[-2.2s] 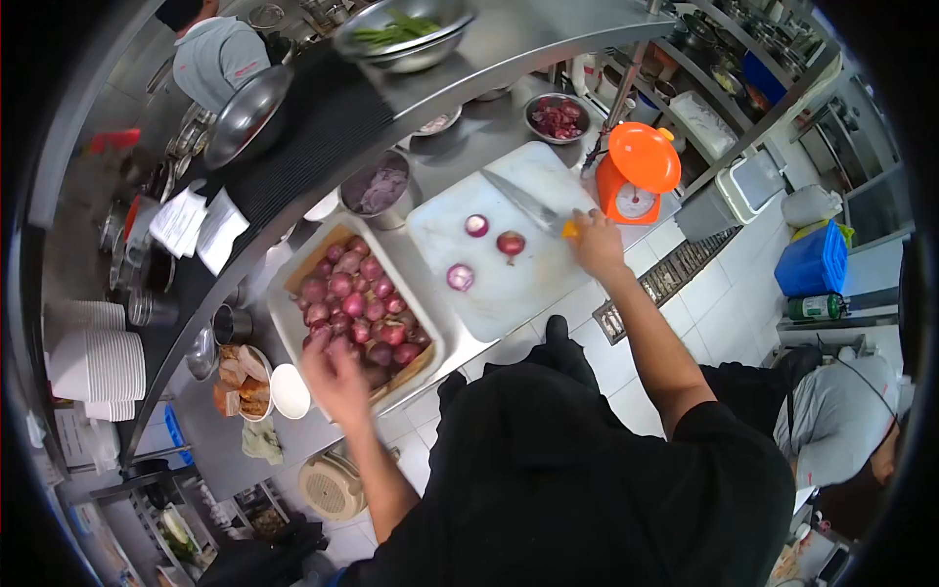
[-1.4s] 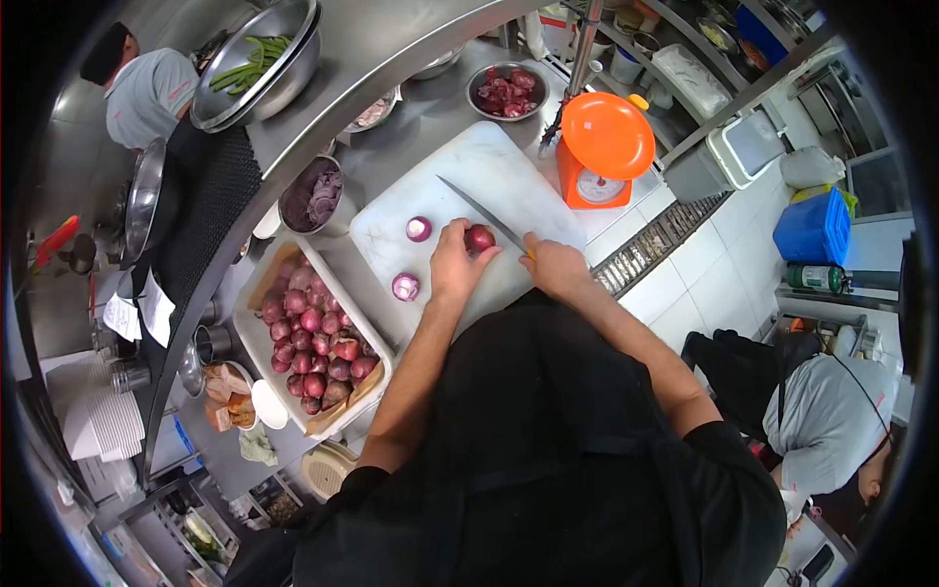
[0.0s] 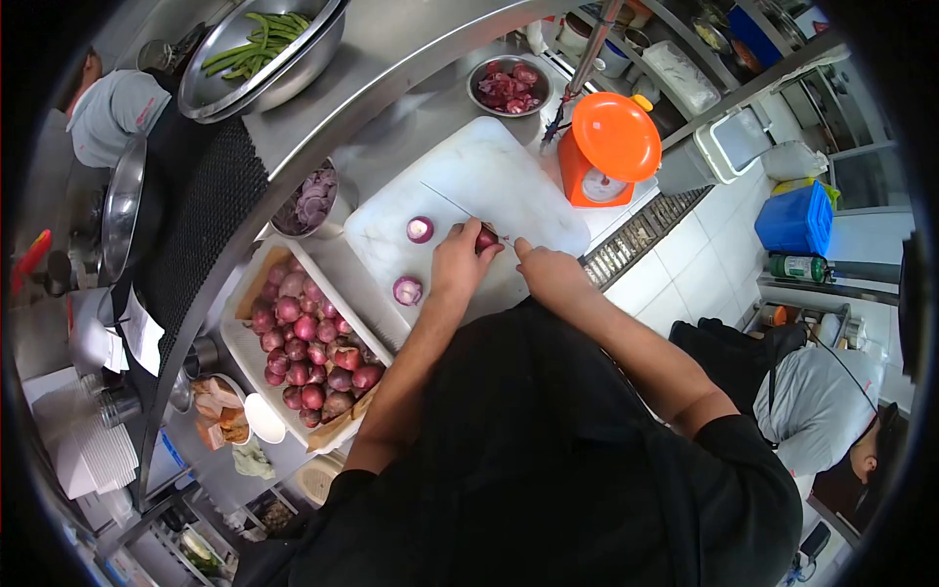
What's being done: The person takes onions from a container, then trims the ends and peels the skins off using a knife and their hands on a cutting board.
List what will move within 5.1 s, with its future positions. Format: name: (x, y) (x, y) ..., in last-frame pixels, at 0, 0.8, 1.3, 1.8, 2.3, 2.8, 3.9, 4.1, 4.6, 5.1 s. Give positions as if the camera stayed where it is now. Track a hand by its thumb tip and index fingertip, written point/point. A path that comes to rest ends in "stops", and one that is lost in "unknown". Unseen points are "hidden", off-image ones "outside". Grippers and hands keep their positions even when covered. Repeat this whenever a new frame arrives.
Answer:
chef's knife with yellow handle: (484, 225) (475, 216) (475, 213) (492, 204) (498, 239) (494, 237) (509, 207) (503, 205) (492, 207) (490, 206)
red onion: (483, 238) (486, 234) (475, 241) (482, 241) (488, 246) (488, 248) (480, 248) (482, 250) (465, 244) (465, 243)
left hand: (500, 247)/(480, 233) (495, 250)/(475, 225) (496, 257)/(476, 226) (501, 255)/(476, 227) (504, 259)/(482, 238) (503, 259)/(485, 242) (494, 268)/(480, 229) (502, 269)/(488, 229) (487, 255)/(467, 228) (487, 254)/(464, 228)
right hand: (523, 267)/(526, 256) (510, 258)/(514, 235) (512, 258)/(515, 239) (525, 257)/(536, 245) (542, 292)/(553, 278) (536, 287)/(544, 276) (535, 257)/(546, 247) (532, 253)/(543, 245) (525, 251)/(535, 246) (521, 251)/(530, 249)

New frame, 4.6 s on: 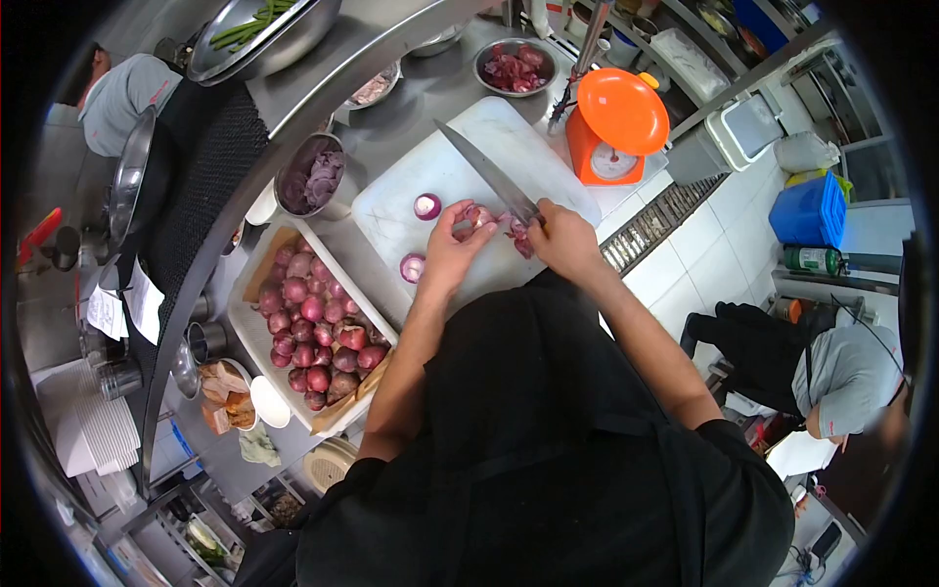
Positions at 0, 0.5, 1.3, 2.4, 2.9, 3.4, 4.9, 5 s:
chef's knife with yellow handle: (499, 181) (496, 179) (481, 179) (477, 170) (486, 174) (491, 173) (476, 188) (475, 186)
red onion: (472, 220) (472, 219) (475, 234) (479, 236) (489, 234) (489, 236) (421, 230) (424, 231)
left hand: (494, 228)/(474, 203) (495, 228)/(471, 203) (478, 262)/(472, 202) (489, 264)/(480, 209) (503, 256)/(492, 211) (502, 257)/(494, 211) (409, 218)/(435, 209) (408, 216)/(436, 209)
right hand: (533, 224)/(543, 220) (529, 224)/(538, 222) (496, 254)/(529, 231) (498, 236)/(511, 233) (509, 243)/(527, 242) (509, 253)/(539, 232) (496, 225)/(523, 228) (501, 220)/(530, 221)

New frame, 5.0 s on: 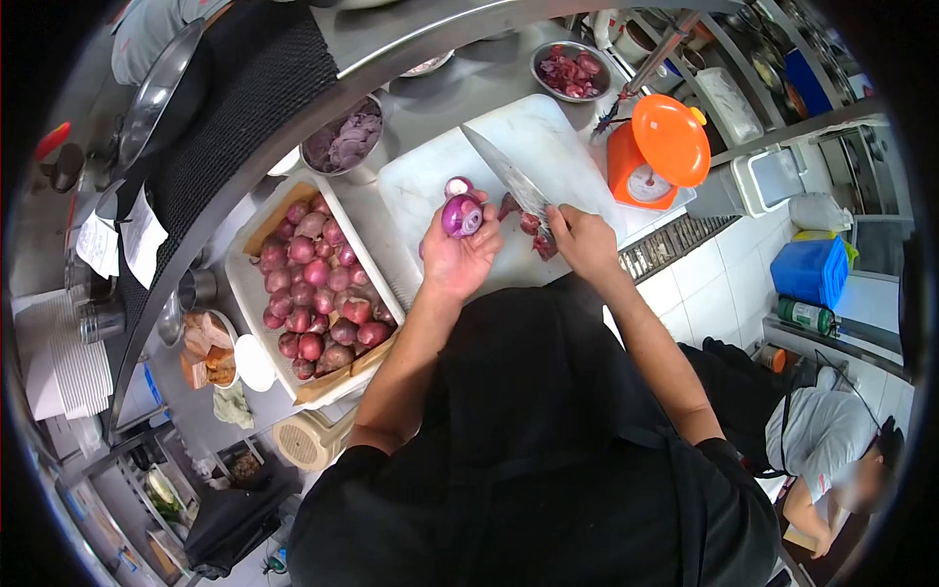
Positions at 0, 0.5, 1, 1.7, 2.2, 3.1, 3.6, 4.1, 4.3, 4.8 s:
chef's knife with yellow handle: (515, 181) (530, 170) (518, 176) (517, 177) (511, 181) (513, 181) (523, 175) (515, 181) (517, 179) (523, 178)
red onion: (462, 216) (486, 211) (496, 211) (500, 209) (502, 214) (505, 220) (508, 221) (507, 219) (507, 217) (505, 210)
left hand: (447, 197)/(479, 196) (466, 197)/(495, 201) (484, 203)/(502, 187) (491, 223)/(498, 185) (506, 225)/(500, 186) (512, 225)/(507, 197) (515, 226)/(513, 201) (508, 221)/(508, 191) (508, 224)/(503, 190) (513, 231)/(497, 174)
right hand: (536, 220)/(561, 226) (537, 221)/(566, 232) (534, 219)/(557, 235) (517, 238)/(559, 234) (518, 241)/(560, 233) (531, 235)/(556, 243) (527, 234)/(562, 241) (531, 236)/(544, 244) (532, 237)/(542, 244) (539, 235)/(562, 241)

